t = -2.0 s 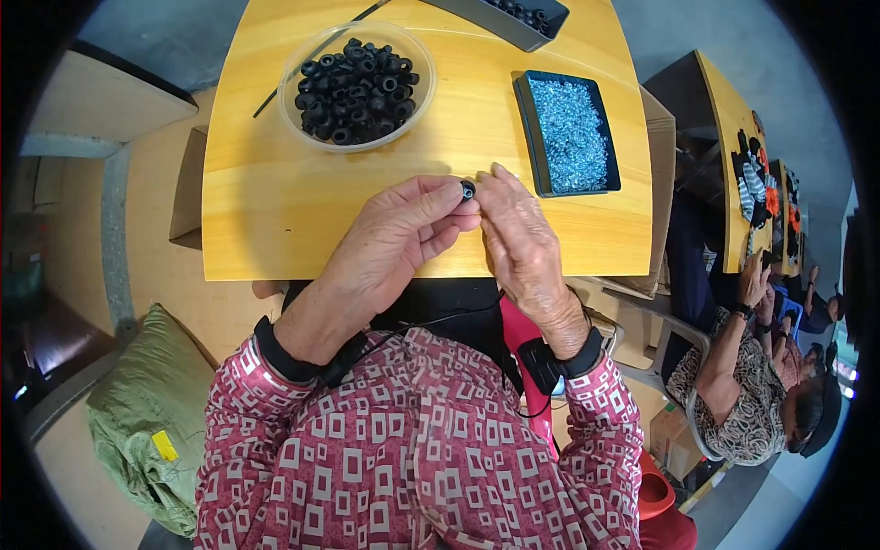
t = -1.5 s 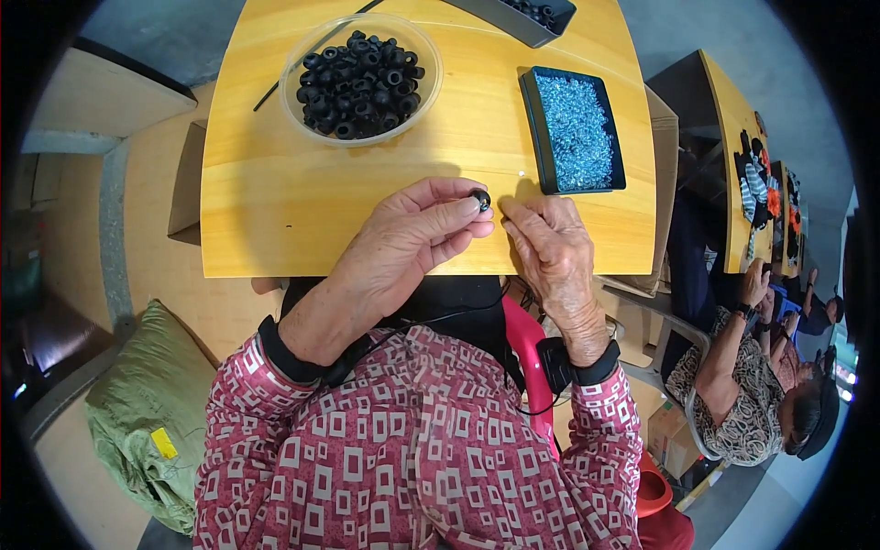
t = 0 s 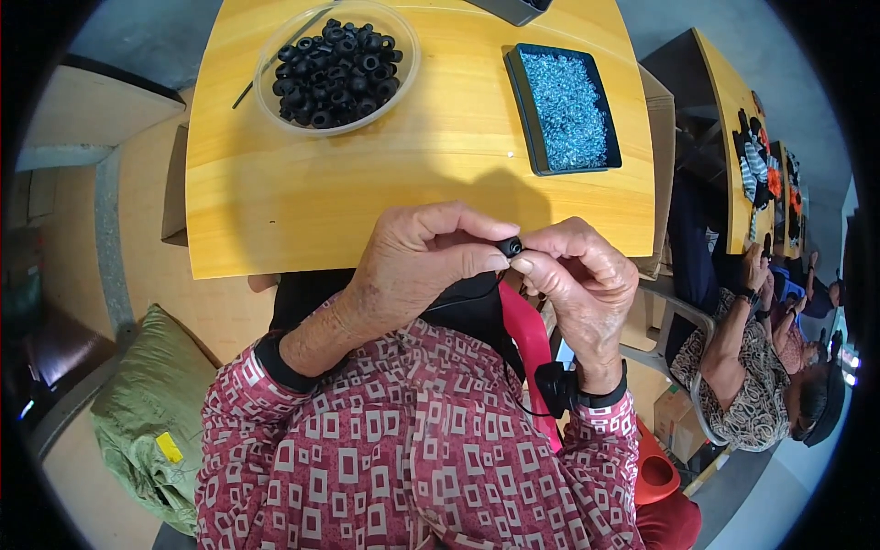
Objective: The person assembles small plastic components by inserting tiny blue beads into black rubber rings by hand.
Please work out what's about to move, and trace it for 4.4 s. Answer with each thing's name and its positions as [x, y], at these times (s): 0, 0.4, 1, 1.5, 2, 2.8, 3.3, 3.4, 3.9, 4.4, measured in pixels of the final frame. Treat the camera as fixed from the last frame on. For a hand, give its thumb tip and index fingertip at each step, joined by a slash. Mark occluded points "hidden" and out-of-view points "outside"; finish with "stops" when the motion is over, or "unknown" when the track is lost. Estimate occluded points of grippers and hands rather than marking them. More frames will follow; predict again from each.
right hand: [521, 264]/[527, 248] [528, 258]/[535, 241] [542, 252]/[543, 224] [544, 251]/[545, 233] [540, 249]/[541, 237] [527, 253]/[532, 241] [534, 254]/[537, 240] [535, 251]/[539, 237] [522, 258]/[528, 245] [523, 256]/[528, 245]

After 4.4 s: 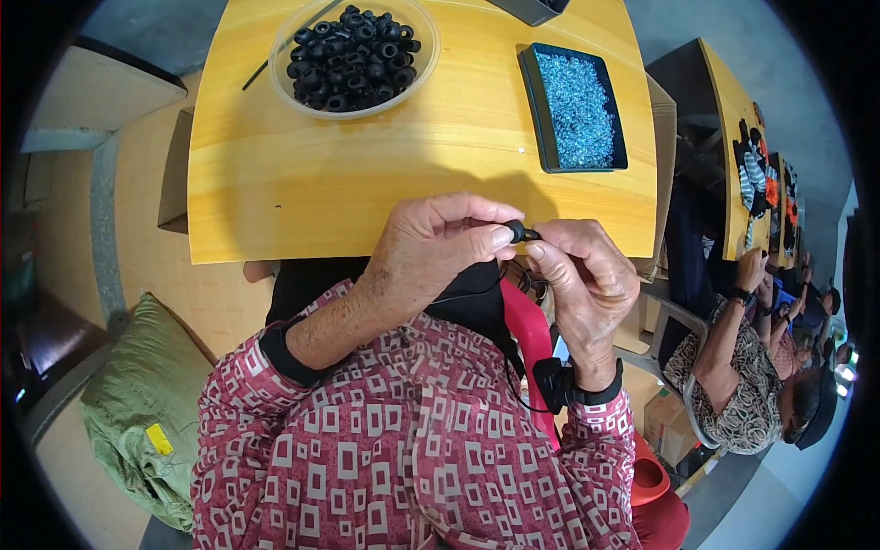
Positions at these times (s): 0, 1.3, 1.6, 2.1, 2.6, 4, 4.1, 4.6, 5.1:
black rubber ring: [514, 231] [498, 260] [492, 271] [484, 256] [483, 256] [476, 284] [477, 283] [476, 287] [475, 291]
small black plastic plug: [531, 235] hidden hidden [492, 273] [493, 269] [488, 284] hidden hidden hidden
left hand: [501, 235]/[514, 219] [481, 247]/[494, 234] [483, 254]/[496, 232] [475, 256]/[487, 241] [464, 245]/[478, 239] [467, 294]/[478, 271] [471, 294]/[479, 272] [472, 292]/[475, 280] [465, 299]/[469, 283]
right hand: [533, 248]/[538, 239] [484, 288]/[497, 242] [476, 296]/[493, 246] [484, 287]/[499, 276] [491, 283]/[498, 272] [488, 301]/[498, 275] [478, 308]/[493, 272] [480, 304]/[487, 276] [492, 306]/[490, 287]

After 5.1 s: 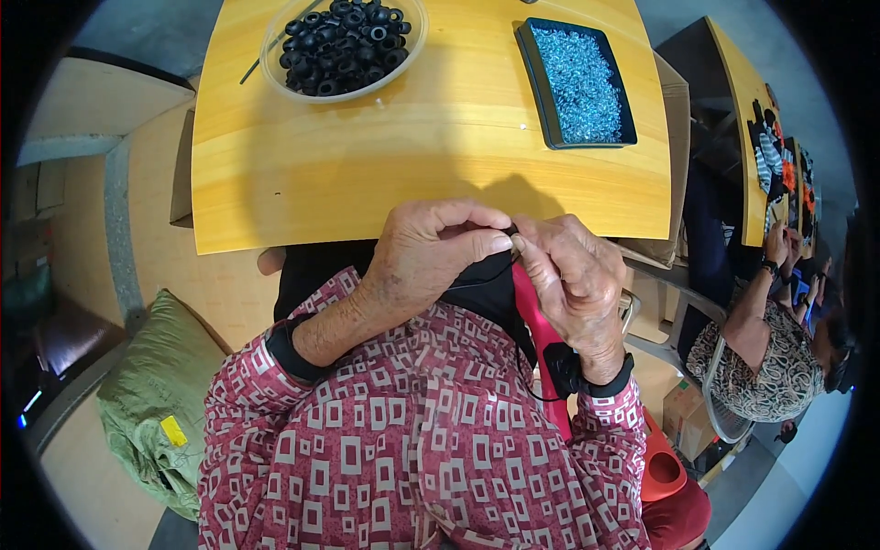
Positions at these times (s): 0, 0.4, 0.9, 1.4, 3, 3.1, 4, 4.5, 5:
left hand: [498, 241]/[501, 227] [498, 241]/[502, 235] [494, 246]/[500, 234] [494, 242]/[502, 235] [499, 256]/[509, 235] [498, 255]/[508, 234] [500, 233]/[507, 220] [496, 220]/[498, 211] [495, 223]/[496, 216]
right hand: [527, 246]/[524, 224] [509, 256]/[518, 224] [526, 259]/[520, 233] [506, 260]/[519, 230] [534, 250]/[532, 234] [532, 251]/[529, 233] [531, 247]/[528, 225] [504, 243]/[518, 207] [501, 246]/[516, 210]

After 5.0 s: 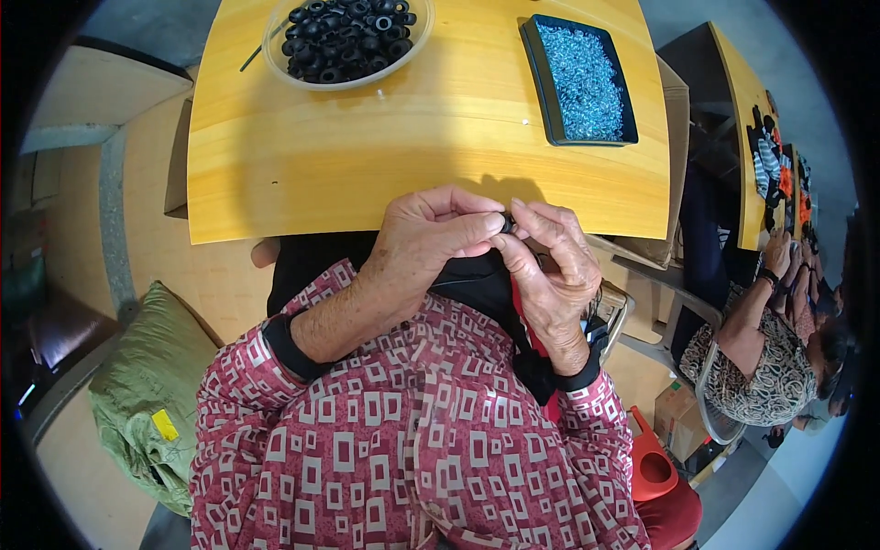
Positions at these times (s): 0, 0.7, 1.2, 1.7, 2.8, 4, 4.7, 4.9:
black rubber ring: [506, 223] [510, 231] [516, 233] [518, 235] [515, 237] [508, 240] [508, 255] [507, 273]
small black plastic plug: hidden hidden hidden hidden [532, 236] [517, 252] [516, 263] hidden
left hand: [494, 219]/[495, 213] [496, 229]/[499, 220] [507, 224]/[512, 218] [506, 243]/[512, 222] [503, 248]/[511, 221] [495, 233]/[502, 221] [498, 248]/[503, 235] [496, 260]/[497, 218]
right hand: [500, 242]/[515, 207] [501, 248]/[520, 214] [507, 245]/[527, 212] [506, 258]/[526, 213] [537, 254]/[541, 236] [519, 267]/[528, 248] [514, 280]/[522, 255] [507, 294]/[509, 248]

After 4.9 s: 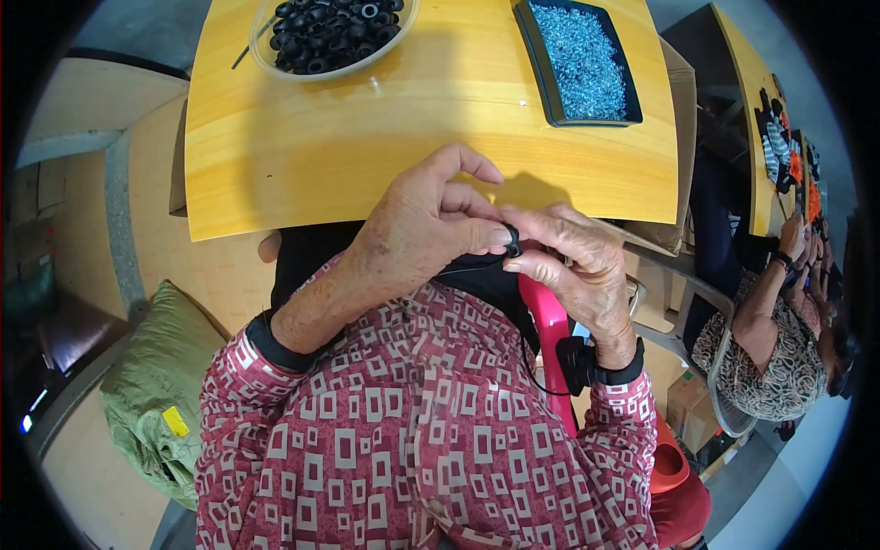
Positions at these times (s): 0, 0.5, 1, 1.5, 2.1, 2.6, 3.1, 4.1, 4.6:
left hand: [499, 228]/[498, 185] [501, 238]/[496, 187] [499, 234]/[495, 185] [493, 249]/[492, 195] [494, 239]/[496, 192] [498, 225]/[508, 201] [468, 238]/[481, 190] [191, 158]/[197, 151] [200, 151]/[208, 134]
right hand: [513, 265]/[511, 215] [504, 271]/[506, 228] [503, 262]/[509, 216] [498, 271]/[509, 237] [497, 259]/[511, 232] [506, 262]/[520, 227] [473, 253]/[479, 209] [445, 37]/[444, 13] [380, 47]/[374, 27]

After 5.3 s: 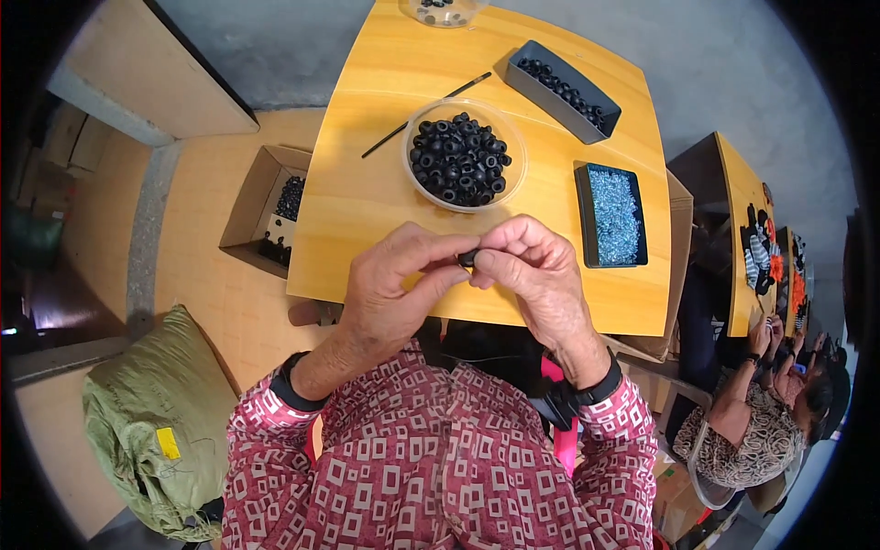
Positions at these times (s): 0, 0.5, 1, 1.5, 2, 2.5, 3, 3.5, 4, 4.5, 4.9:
black rubber ring: [469, 257] [466, 277] [466, 278] [494, 284] [511, 287] [522, 290] [532, 294] [562, 304] [554, 302] [542, 294] [545, 305]
tiny blue bead: hidden hidden hidden hidden [611, 214] [617, 220] [615, 234] [579, 311] [577, 317] [549, 319] hidden
left hand: [458, 272]/[472, 239] [460, 288]/[468, 268] [461, 282]/[473, 267] [492, 290]/[500, 273] [510, 292]/[517, 277] [521, 294]/[527, 281] [529, 303]/[537, 282] [555, 313]/[563, 290] [544, 302]/[556, 288] [532, 282]/[538, 286] [535, 297]/[537, 291]
right hand: [484, 259]/[484, 248] [488, 289]/[485, 276] [620, 227]/[622, 211] [605, 221]/[608, 213] [610, 224]/[617, 221] [621, 225]/[628, 219] [618, 247]/[621, 236] [579, 323]/[588, 312] [577, 327]/[587, 318] [556, 329]/[563, 322] [556, 319]/[564, 315]

